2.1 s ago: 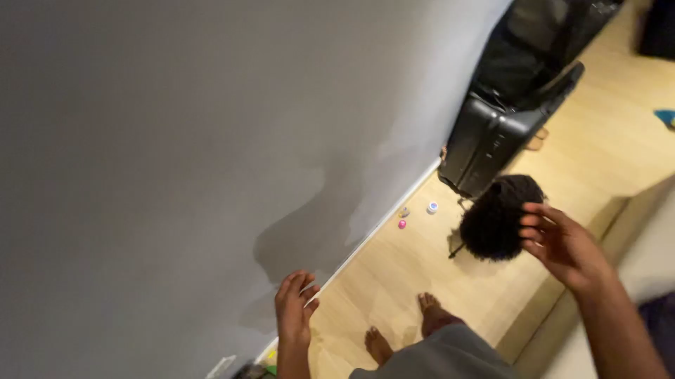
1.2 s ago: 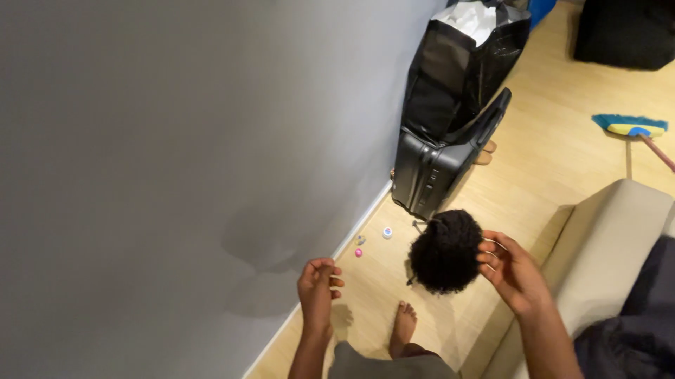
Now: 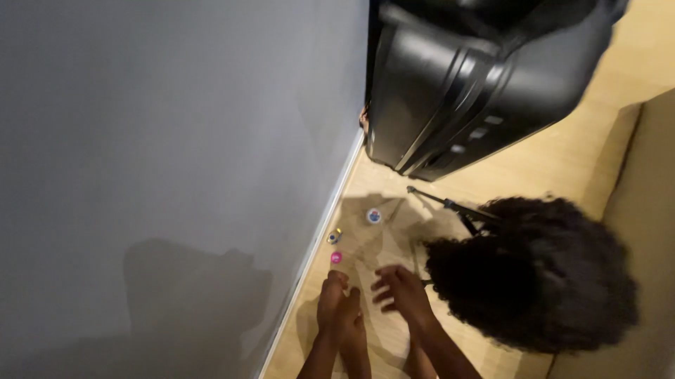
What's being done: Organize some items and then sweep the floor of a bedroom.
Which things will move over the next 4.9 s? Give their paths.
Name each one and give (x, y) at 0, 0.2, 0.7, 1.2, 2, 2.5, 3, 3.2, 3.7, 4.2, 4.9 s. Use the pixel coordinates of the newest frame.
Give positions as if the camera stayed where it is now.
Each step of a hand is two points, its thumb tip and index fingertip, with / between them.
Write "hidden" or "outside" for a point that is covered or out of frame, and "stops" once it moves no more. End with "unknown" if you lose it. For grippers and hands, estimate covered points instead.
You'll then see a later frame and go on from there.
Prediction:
white and blue gum bottle: (373, 216) (373, 216) (373, 216) (373, 216) (373, 217) (380, 226) (386, 232) (387, 243) (389, 263) (381, 261) (367, 250)
clear bottle with blue cap: (334, 236) (334, 236) (334, 236) (334, 236) (334, 240) (335, 239) (339, 236) (339, 237) (331, 274) (352, 275) (376, 276)
left hand: (355, 290)/(345, 280) (354, 295)/(341, 282) (344, 280)/(336, 256) (342, 267)/(335, 250) (339, 257)/(340, 237) (341, 253)/(342, 240) (345, 252)/(345, 234) (349, 247)/(346, 235) (343, 274)/(343, 271) (352, 278)/(340, 260) (343, 271)/(333, 247)
right hand: (386, 272)/(379, 275) (377, 258)/(373, 260) (368, 255)/(377, 238) (358, 235)/(362, 217) (370, 234)/(364, 220) (377, 242)/(369, 230) (383, 247)/(373, 231) (382, 258)/(376, 247) (383, 271)/(390, 252) (387, 258)/(384, 261) (375, 250)/(370, 251)

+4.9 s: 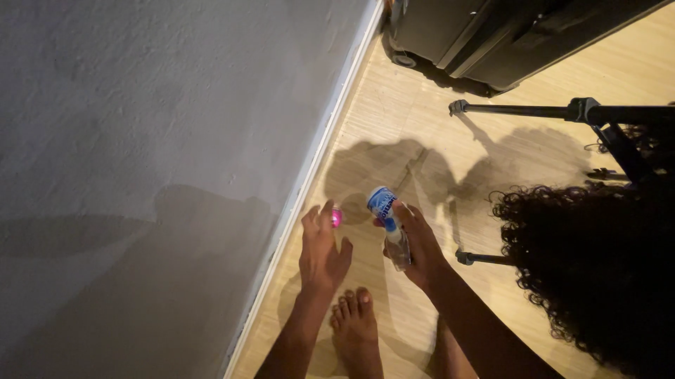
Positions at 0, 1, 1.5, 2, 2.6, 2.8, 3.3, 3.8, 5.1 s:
white and blue gum bottle: (384, 205) (413, 266) hidden hidden hidden hidden hidden hidden hidden
clear bottle with blue cap: (397, 245) (466, 357) outside hidden hidden hidden hidden hidden hidden
small pink bottle: (335, 218) (336, 270) (284, 260) hidden hidden hidden hidden hidden hidden
left hand: (344, 238)/(328, 199) (359, 255)/(345, 267) (247, 269)/(330, 247) unknown
right hand: (402, 204)/(390, 207) (452, 262)/(418, 259) unknown

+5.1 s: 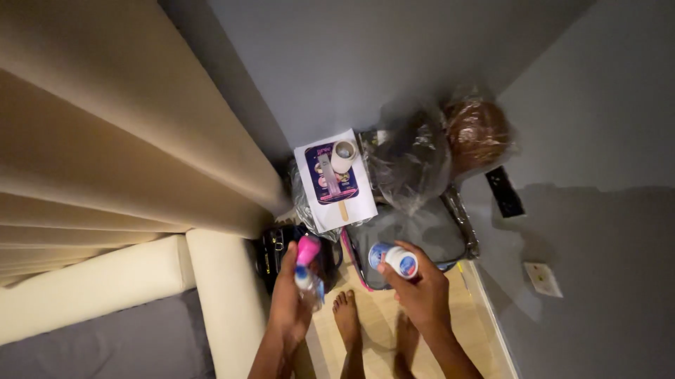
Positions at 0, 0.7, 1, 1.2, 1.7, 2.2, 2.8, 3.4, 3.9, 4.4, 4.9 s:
white and blue gum bottle: (392, 260) (356, 192) (352, 181) (351, 178) (347, 170) stops
clear bottle with blue cap: (309, 287) (332, 276) (326, 240) (327, 230) (319, 235) (327, 224) (346, 237) (378, 237) (441, 249) (452, 277) (432, 277)
small pink bottle: (307, 252) (326, 250) (322, 216) (323, 206) (313, 213) (314, 208) (323, 224) (349, 220) (381, 257) (408, 286) (411, 289)
left hand: (290, 249)/(309, 258) (313, 250)/(325, 259) (310, 213)/(321, 217) (312, 205)/(324, 209) (302, 215)/(317, 221) (304, 210)/(320, 207) (316, 226)/(330, 225) (353, 222)/(347, 218) (387, 263)/(384, 258) (410, 289)/(408, 283) (409, 295)/(411, 281)
right hand: (381, 266)/(393, 247) (345, 196)/(353, 188) (342, 185)/(353, 173) (344, 182)/(353, 169) (340, 174)/(347, 162) (340, 228)/(339, 217) (347, 246)/(348, 237) (380, 238)/(377, 230) (436, 257)/(432, 248) (446, 278)/(444, 275) (429, 278)/(425, 273)

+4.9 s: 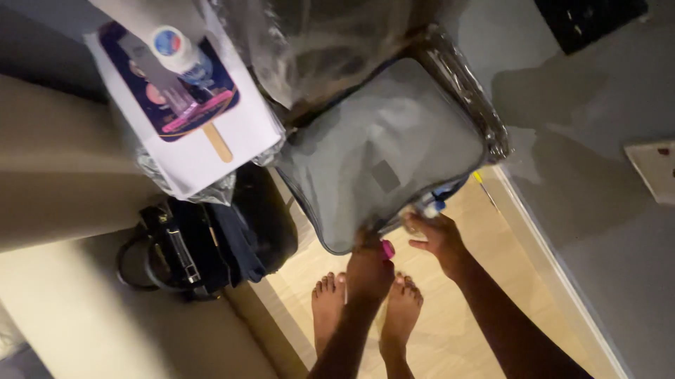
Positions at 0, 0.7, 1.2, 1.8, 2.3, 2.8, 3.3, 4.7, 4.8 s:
clear bottle with blue cap: (422, 216) (434, 199) (462, 221) (409, 223) (372, 213) (351, 201) (342, 200) (325, 189) (324, 188)
small pink bottle: (386, 249) (375, 245) (321, 202) (302, 206) (285, 204) (277, 201) (279, 205) stops
grey zippered toiletry bag: (380, 156) (386, 149) (385, 151) (364, 155) (351, 156) (356, 153) (358, 153) (352, 155) (353, 154)
left hand: (385, 260)/(383, 235) (377, 256)/(379, 234) (328, 213)/(312, 168) (307, 219)/(299, 171) (293, 219)/(290, 171) (287, 216)/(290, 170) stops
right hand: (417, 219)/(410, 211) (439, 197)/(423, 185) (454, 217)/(456, 209) (416, 215)/(415, 224) (380, 215)/(381, 210) (356, 201)/(359, 191) (342, 203)/(345, 197) (325, 194)/(331, 194) (326, 192)/(332, 193)

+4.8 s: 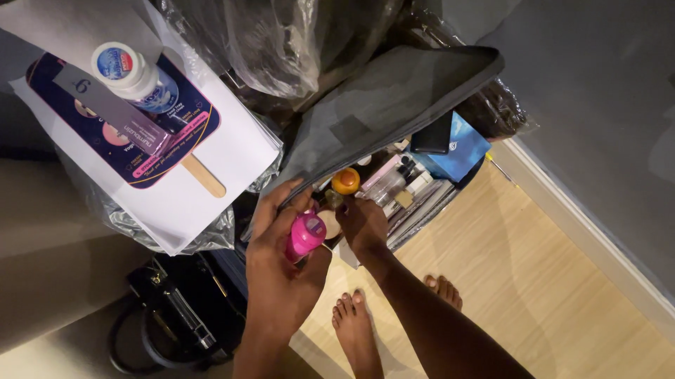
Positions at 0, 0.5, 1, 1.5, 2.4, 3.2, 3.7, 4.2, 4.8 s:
small pink bottle: (305, 236) (307, 235) (309, 233) (312, 231) (336, 236) (441, 206) (409, 217) (373, 230) hidden
left hand: (315, 251)/(311, 192) (318, 249)/(314, 190) (319, 247)/(315, 189) (322, 246)/(319, 188) (347, 248)/(334, 196) (316, 239)/(309, 183) (313, 244)/(315, 186) (346, 254)/(343, 194) (412, 329)/(407, 282)
right hand: (339, 207)/(344, 206) (338, 216)/(338, 198) (346, 222)/(341, 201) (343, 213)/(339, 203) (346, 241)/(338, 216) (435, 207)/(444, 198) (400, 222)/(408, 205) (378, 236)/(366, 216) (462, 228)/(452, 224)

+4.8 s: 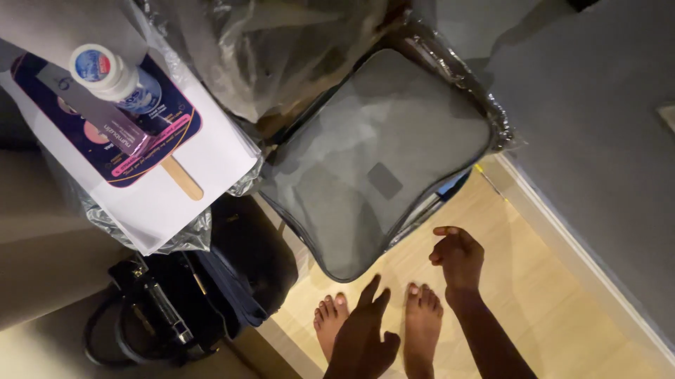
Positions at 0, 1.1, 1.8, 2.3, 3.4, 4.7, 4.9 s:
grey zippered toiletry bag: (374, 163) (368, 175) (371, 167) (380, 165) stops
pen with yellow cap: (490, 182) (490, 182) (490, 182) (490, 182) (493, 178) (468, 209) (401, 199)
left hand: (388, 334)/(387, 288) (335, 292)/(337, 257) (354, 285)/(350, 256) (381, 287)/(379, 295) (435, 270)/(433, 277) (448, 242)/(446, 225) (414, 231)/(426, 224)
right hand: (447, 237)/(437, 233) (465, 168)/(456, 172) (448, 186)/(449, 200) (490, 253)/(476, 252) (494, 207)/(492, 195) (480, 267)/(463, 242) (444, 274)/(424, 249)

